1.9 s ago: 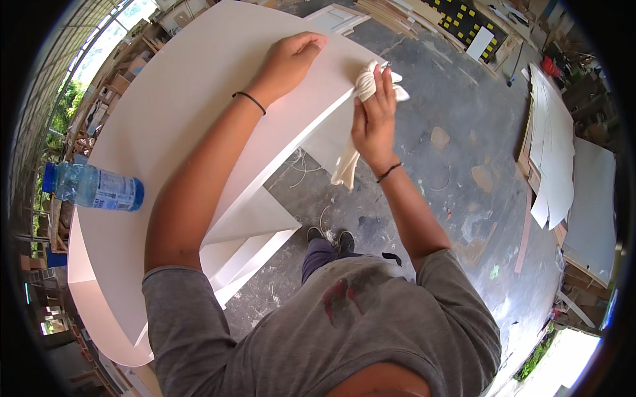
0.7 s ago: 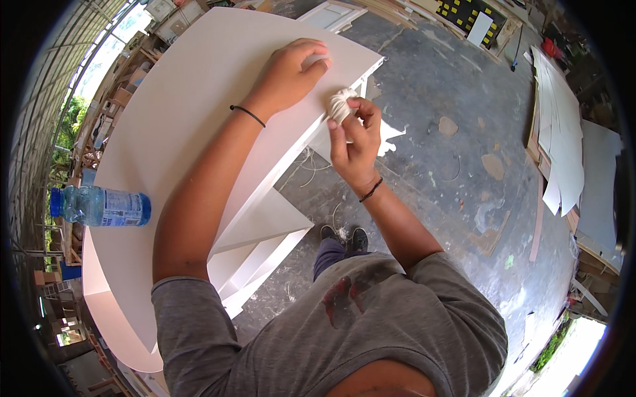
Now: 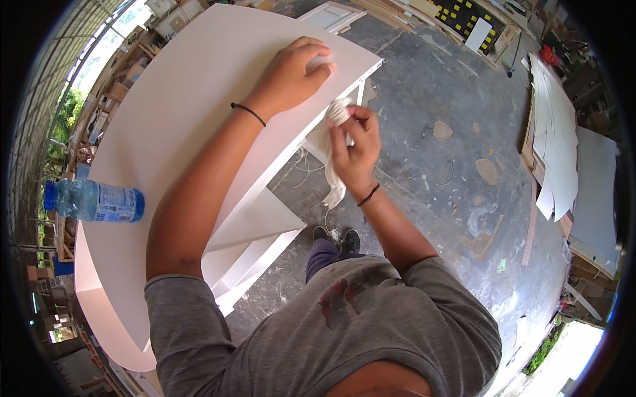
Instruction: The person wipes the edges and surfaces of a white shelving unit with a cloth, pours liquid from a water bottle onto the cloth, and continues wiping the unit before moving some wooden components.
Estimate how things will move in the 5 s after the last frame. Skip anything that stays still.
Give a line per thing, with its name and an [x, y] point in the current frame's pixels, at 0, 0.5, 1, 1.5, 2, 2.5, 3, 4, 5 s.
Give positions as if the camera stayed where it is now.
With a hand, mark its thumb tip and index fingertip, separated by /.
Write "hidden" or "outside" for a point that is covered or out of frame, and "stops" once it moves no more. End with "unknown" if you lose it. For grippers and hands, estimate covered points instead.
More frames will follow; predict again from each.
white cloth rag: [337, 114] [337, 111] [341, 104] [362, 85] [298, 135] [305, 143] [346, 103] [366, 73] [259, 188]
left hand: [327, 66]/[325, 54] [326, 67]/[324, 54] [325, 69]/[329, 56] [187, 274]/[173, 248] [148, 328]/[136, 314] [155, 319]/[139, 313] [155, 321]/[139, 312] [149, 325]/[136, 309] [186, 284]/[178, 274]
right hand: [332, 121]/[337, 118] [326, 128]/[325, 115] [334, 117]/[333, 107] [353, 95]/[355, 92] [289, 161]/[286, 148] [281, 162]/[279, 152] [346, 104]/[349, 94] [357, 82]/[358, 64] [248, 217]/[239, 201]

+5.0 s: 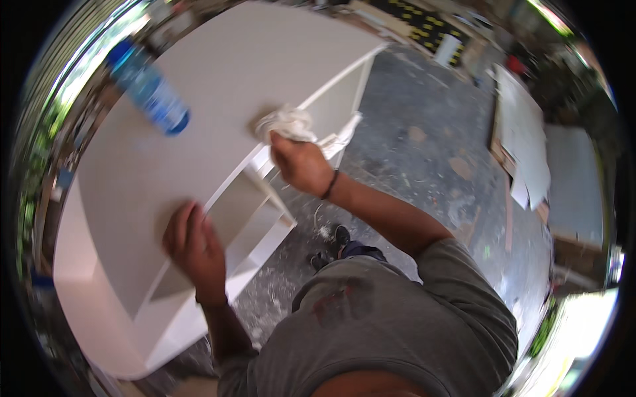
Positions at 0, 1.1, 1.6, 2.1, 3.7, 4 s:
white cloth rag: [290, 124] [290, 123] [330, 96] [283, 83] [334, 50] [364, 39]
left hand: [206, 219]/[200, 207] [186, 253]/[174, 243] [226, 211]/[214, 199] [187, 282]/[158, 273] [161, 299]/[166, 306] [176, 297]/[166, 308]
right hand: [276, 153]/[270, 136] [303, 133]/[305, 108] [345, 94]/[346, 81] [289, 104]/[284, 91] [339, 77]/[322, 63] [358, 63]/[345, 48]

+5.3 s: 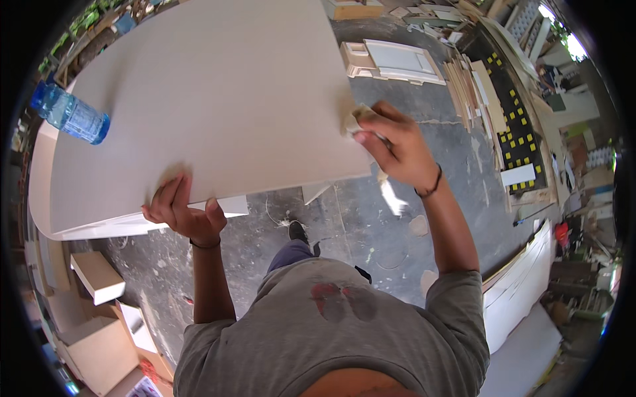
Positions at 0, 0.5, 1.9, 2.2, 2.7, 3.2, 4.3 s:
white cloth rag: [358, 121] [353, 110] [357, 116] [332, 62] [259, 29] stops
left hand: [210, 198]/[184, 175] [205, 195]/[185, 176] [293, 177]/[276, 156] [302, 196]/[283, 193] [314, 182]/[302, 179] [307, 185]/[292, 182] [307, 186]/[294, 191]
right hand: [357, 142]/[358, 131] [362, 132]/[359, 126] [328, 85]/[319, 83] [272, 14]/[264, 8] [257, 26]/[252, 17] stops

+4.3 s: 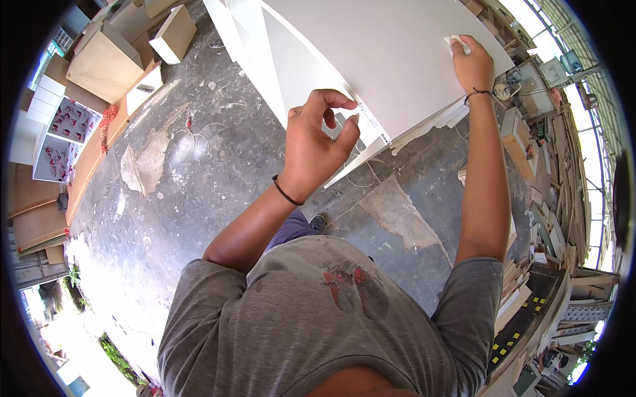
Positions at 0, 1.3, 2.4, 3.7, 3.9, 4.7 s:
left hand: [353, 119]/[344, 107] [354, 115]/[348, 108] [350, 126]/[342, 122] [349, 151]/[353, 138] [371, 146]/[375, 133] [355, 153]/[354, 151]

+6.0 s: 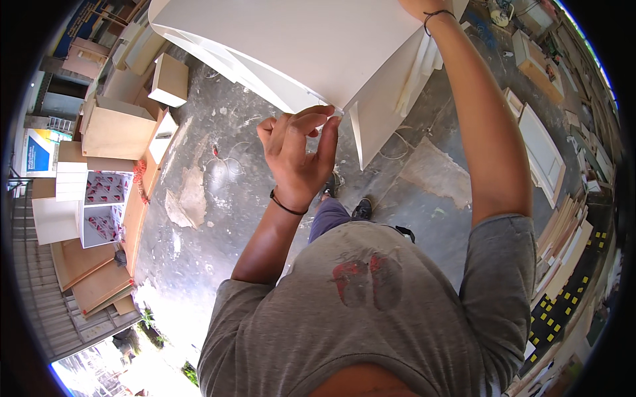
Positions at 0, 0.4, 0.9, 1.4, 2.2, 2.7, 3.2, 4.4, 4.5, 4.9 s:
white cloth rag: [422, 65] [418, 65] [421, 61] [423, 57] outside outside outside outside outside outside
left hand: [333, 121]/[324, 121] [327, 120]/[322, 123] [334, 123]/[332, 125] [336, 114]/[327, 111] [340, 116]/[330, 112] [337, 112]/[329, 106] [333, 108]/[322, 103] [334, 108]/[325, 99] [335, 106]/[326, 96] [319, 106]/[301, 92]

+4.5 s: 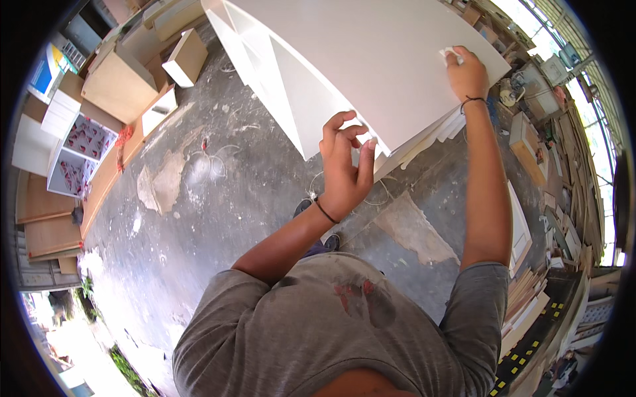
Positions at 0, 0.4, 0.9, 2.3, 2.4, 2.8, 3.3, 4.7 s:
white cloth rag: [448, 56] [434, 52] [436, 53] [443, 53] stops
left hand: [367, 143]/[365, 131] [354, 138]/[343, 120] [346, 134]/[340, 119] [360, 136]/[348, 119] [363, 138]/[353, 122] [366, 137]/[360, 125] [350, 133]/[342, 116] [346, 128]/[341, 124]
right hand: [449, 53]/[452, 48] [439, 53]/[440, 49] [439, 54]/[438, 51] [445, 52]/[447, 48] stops

